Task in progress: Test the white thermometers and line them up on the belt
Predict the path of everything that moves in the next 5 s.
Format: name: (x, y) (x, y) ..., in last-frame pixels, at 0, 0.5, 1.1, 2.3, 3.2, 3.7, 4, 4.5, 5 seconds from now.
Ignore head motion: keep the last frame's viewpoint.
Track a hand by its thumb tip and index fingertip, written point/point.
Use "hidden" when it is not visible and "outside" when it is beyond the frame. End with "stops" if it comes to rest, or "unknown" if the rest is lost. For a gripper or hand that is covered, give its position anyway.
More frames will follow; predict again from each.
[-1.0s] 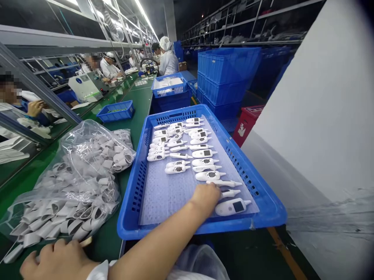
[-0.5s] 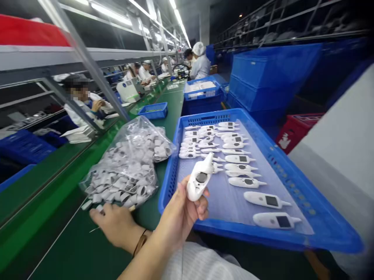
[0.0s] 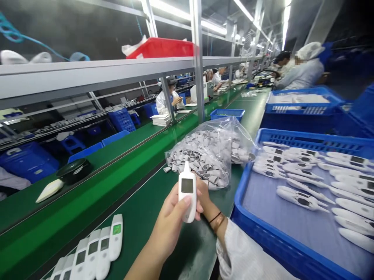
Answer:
white digital thermometer: (187, 194) (168, 203) (162, 204) (158, 193) (149, 191) (161, 206) (159, 198) (165, 198) (149, 191)
white probe cap: hidden (177, 166) (164, 180) (165, 172) (151, 173) (170, 179) (162, 173) (168, 180) (149, 169)
thin metal pick tool: (194, 184) (201, 172) (187, 191) (185, 174) (165, 193) (164, 202) (167, 220) (193, 182) (206, 162)
left hand: (194, 193)/(200, 192) (181, 210)/(165, 173) (177, 206)/(162, 173) (168, 203)/(165, 195) (145, 190)/(154, 174) (159, 213)/(171, 179) (161, 205)/(158, 168) (169, 211)/(165, 170) (155, 203)/(145, 165)
right hand: (184, 176)/(185, 174) (177, 161)/(179, 158) (159, 177)/(158, 170) (192, 167)/(181, 166) (159, 191)/(167, 201) (163, 198)/(159, 202) (161, 209)/(155, 210) (147, 204)/(163, 189) (188, 166)/(191, 164)

